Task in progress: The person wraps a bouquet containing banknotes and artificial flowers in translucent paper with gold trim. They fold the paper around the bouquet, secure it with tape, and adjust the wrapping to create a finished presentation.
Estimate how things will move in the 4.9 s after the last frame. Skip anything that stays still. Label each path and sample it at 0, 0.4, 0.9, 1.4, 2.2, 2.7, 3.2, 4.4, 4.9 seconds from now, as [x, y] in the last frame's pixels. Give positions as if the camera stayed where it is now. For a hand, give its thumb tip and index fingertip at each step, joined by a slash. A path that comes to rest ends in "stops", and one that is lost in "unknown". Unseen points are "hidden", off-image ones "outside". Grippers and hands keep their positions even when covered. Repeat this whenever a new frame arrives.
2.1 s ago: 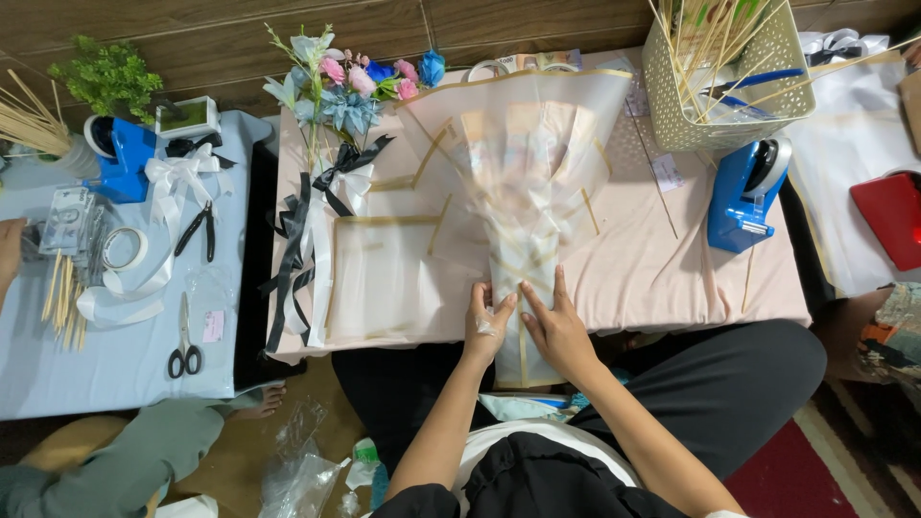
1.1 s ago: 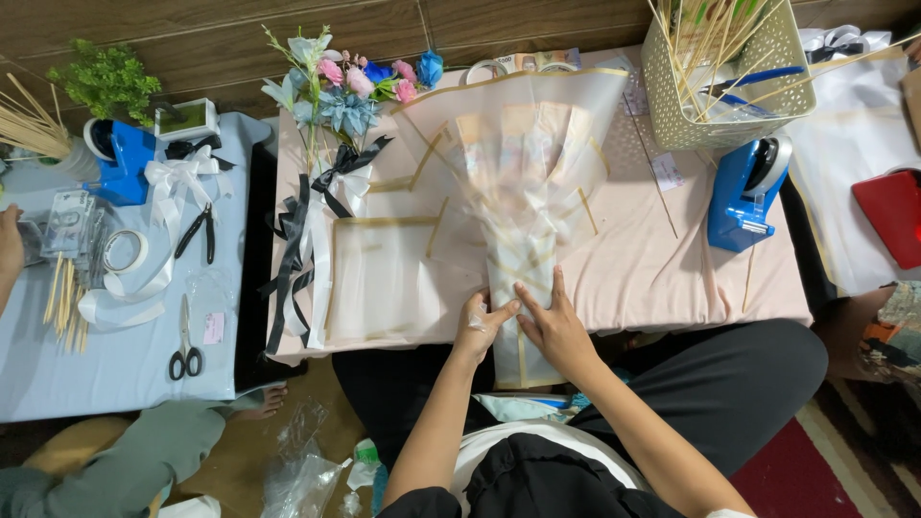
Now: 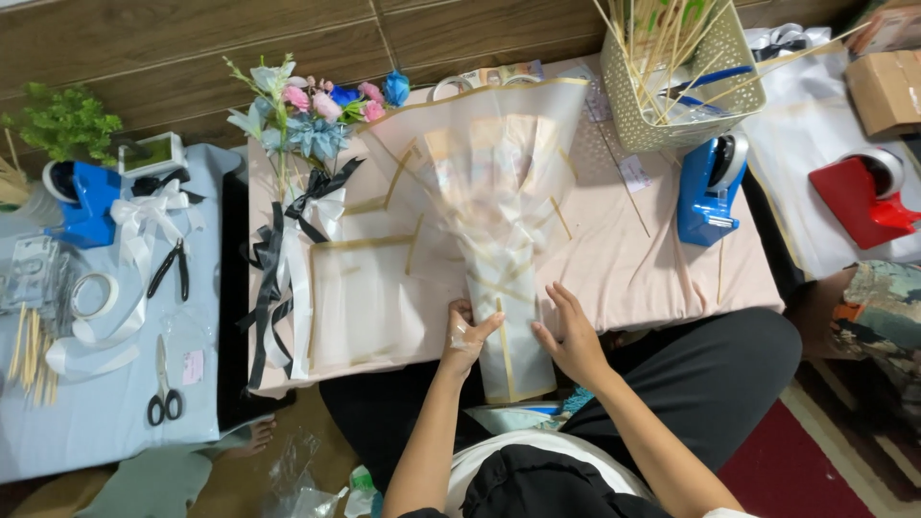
piece of clear tape: hidden hidden [721, 207] [720, 214] [720, 225] [709, 244] [512, 283] [491, 281] [490, 279]
right hand: [536, 324]/[551, 284] [719, 231]/[725, 222] [717, 210]/[717, 210] [724, 213]/[725, 216] [719, 234]/[719, 235] [702, 245]/[704, 246] [523, 295]/[515, 282] [500, 302]/[490, 286] [493, 300]/[492, 282]

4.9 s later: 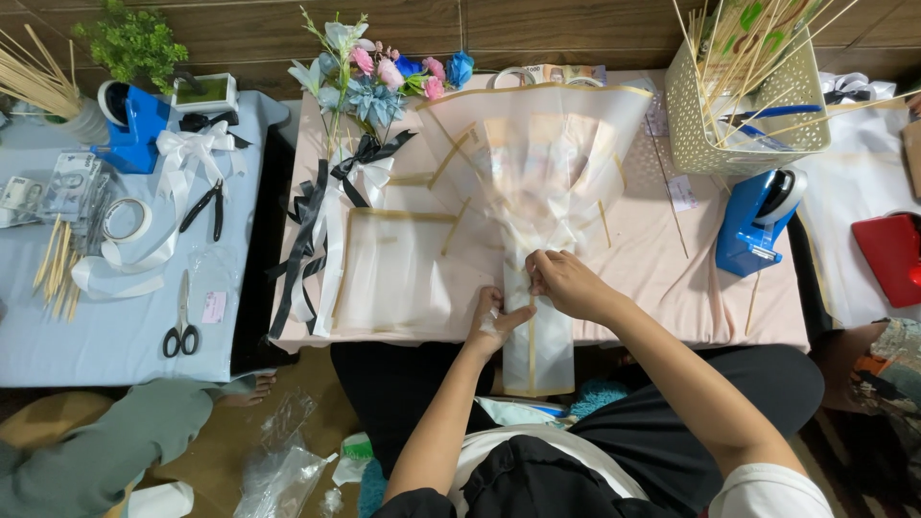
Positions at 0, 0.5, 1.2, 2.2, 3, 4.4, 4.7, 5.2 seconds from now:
banknote and flower bouquet in translucent wrap: [537, 210] [536, 210] [536, 210] [534, 212] [534, 215] [539, 215] [537, 213] [525, 184]
piece of clear tape: hidden hidden hidden hidden [768, 235] [765, 255] [754, 274] [589, 314]
left hand: [528, 307]/[502, 299] [529, 308]/[503, 298] [528, 307]/[502, 298] [538, 307]/[506, 296] [536, 307]/[505, 296] [536, 307]/[505, 296] [536, 306]/[503, 294] [538, 287]/[503, 278]
right hand: [528, 292]/[531, 273] [528, 288]/[532, 273] [534, 290]/[541, 268] [597, 277]/[612, 274] [771, 236]/[762, 243] [757, 263]/[761, 267] [745, 276]/[749, 280] [584, 325]/[597, 301]

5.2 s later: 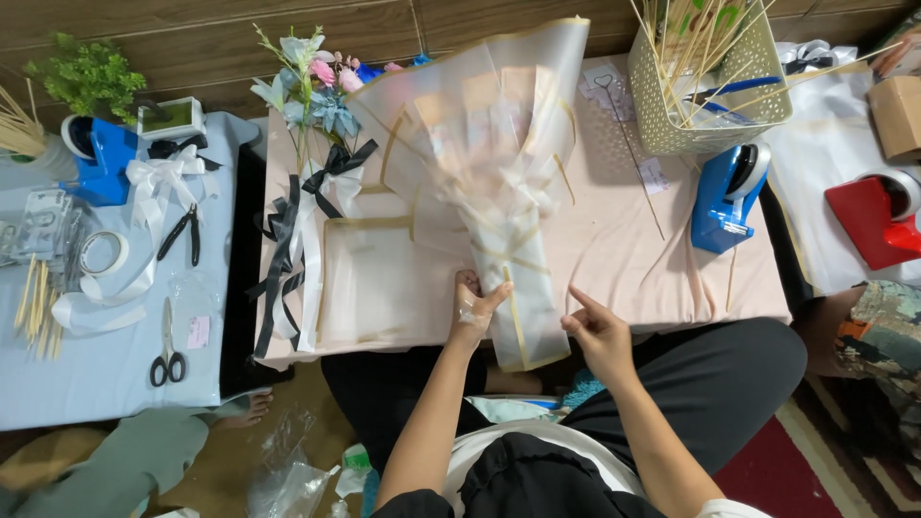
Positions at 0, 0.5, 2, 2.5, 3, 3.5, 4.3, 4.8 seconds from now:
banknote and flower bouquet in translucent wrap: [494, 181] [500, 185] [505, 185] [502, 189] [508, 187] [568, 178] [534, 211] [527, 210]
piece of clear tape: [568, 305] [524, 308] [518, 306] [522, 318] hidden hidden hidden hidden
left hand: [515, 283]/[481, 278] [520, 281]/[485, 274] [519, 282]/[485, 277] [517, 282]/[483, 277] [521, 284]/[480, 277] [534, 300]/[510, 293] [483, 308]/[468, 293] [479, 308]/[475, 294]
right hand: [564, 317]/[575, 292] [522, 306]/[536, 303] [514, 307]/[525, 310] [519, 329]/[538, 327] [546, 301]/[546, 291] [525, 297]/[534, 269] [540, 286]/[550, 279] [539, 274]/[563, 266]

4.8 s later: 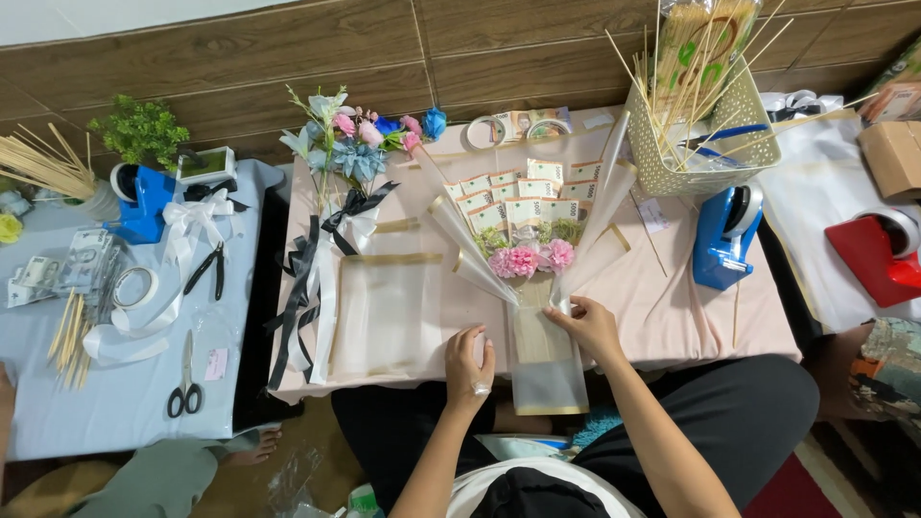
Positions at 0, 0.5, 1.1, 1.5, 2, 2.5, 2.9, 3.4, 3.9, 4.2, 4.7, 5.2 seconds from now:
translucent gold-trimmed wrapping sheet: [387, 314] [387, 314] [387, 314] [387, 314] [387, 314] [387, 314] [392, 310] [370, 308] [333, 311] [342, 321] [470, 324] [517, 336]
left hand: [488, 342]/[484, 328] [512, 353]/[502, 325] [524, 358]/[529, 333] [521, 357]/[519, 331] [521, 353]/[522, 329] [391, 340]/[363, 325] [361, 335]/[329, 332] [333, 334]/[322, 338] [311, 330]/[309, 327] [307, 340]/[312, 334] [394, 351]/[390, 338] [502, 431]/[524, 392]
right hand: [545, 309]/[570, 301] [575, 322]/[577, 307] [572, 323]/[572, 308] [559, 331]/[565, 315] [561, 333]/[569, 310] [611, 303]/[610, 301] [606, 305]/[605, 303] [607, 306]/[606, 303] [607, 306]/[606, 303] [613, 308]/[608, 302] [512, 379]/[531, 383] [587, 370]/[547, 328]

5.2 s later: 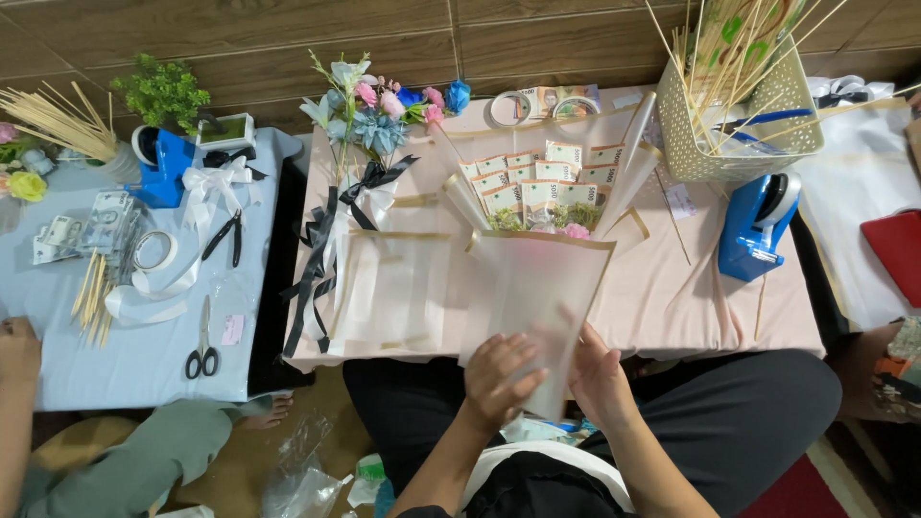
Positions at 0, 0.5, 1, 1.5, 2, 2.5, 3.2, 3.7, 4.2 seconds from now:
translucent gold-trimmed wrapping sheet: [535, 314] [572, 315] [565, 321] [559, 325] [544, 315] [551, 315] [551, 317] [552, 316] [544, 299]
left hand: [516, 407]/[541, 369] [506, 333]/[484, 313] [556, 374]/[534, 319] [512, 340]/[525, 335] [508, 331]/[486, 306] [539, 331]/[537, 302] [535, 334]/[517, 307] [538, 331]/[529, 320] [527, 315]/[530, 282]
right hand: [606, 351]/[565, 308] [596, 330]/[582, 310] [567, 357]/[567, 316] [607, 333]/[619, 297] [595, 325]/[607, 298] [565, 332]/[561, 305] [558, 335]/[557, 311] [558, 328]/[559, 316] [555, 311]/[551, 287]

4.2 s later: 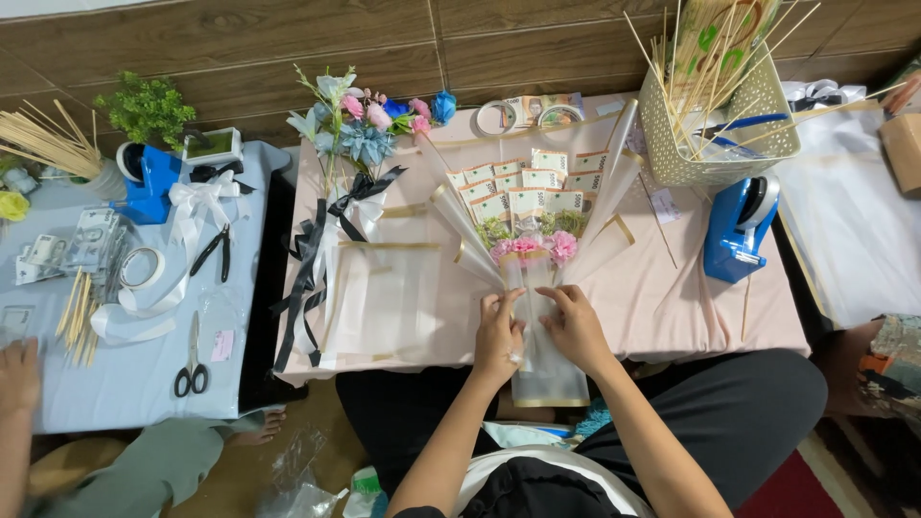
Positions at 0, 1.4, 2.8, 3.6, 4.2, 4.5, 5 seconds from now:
left hand: [517, 323]/[520, 290] [531, 306]/[522, 287] [520, 286]/[510, 269] [505, 280]/[500, 277] [440, 324]/[429, 311] [375, 328]/[356, 316] [520, 307]/[512, 302]
right hand: [545, 318]/[540, 294] [541, 302]/[531, 296] [528, 305]/[527, 298] [519, 309]/[523, 298] [522, 302]/[519, 287] stops

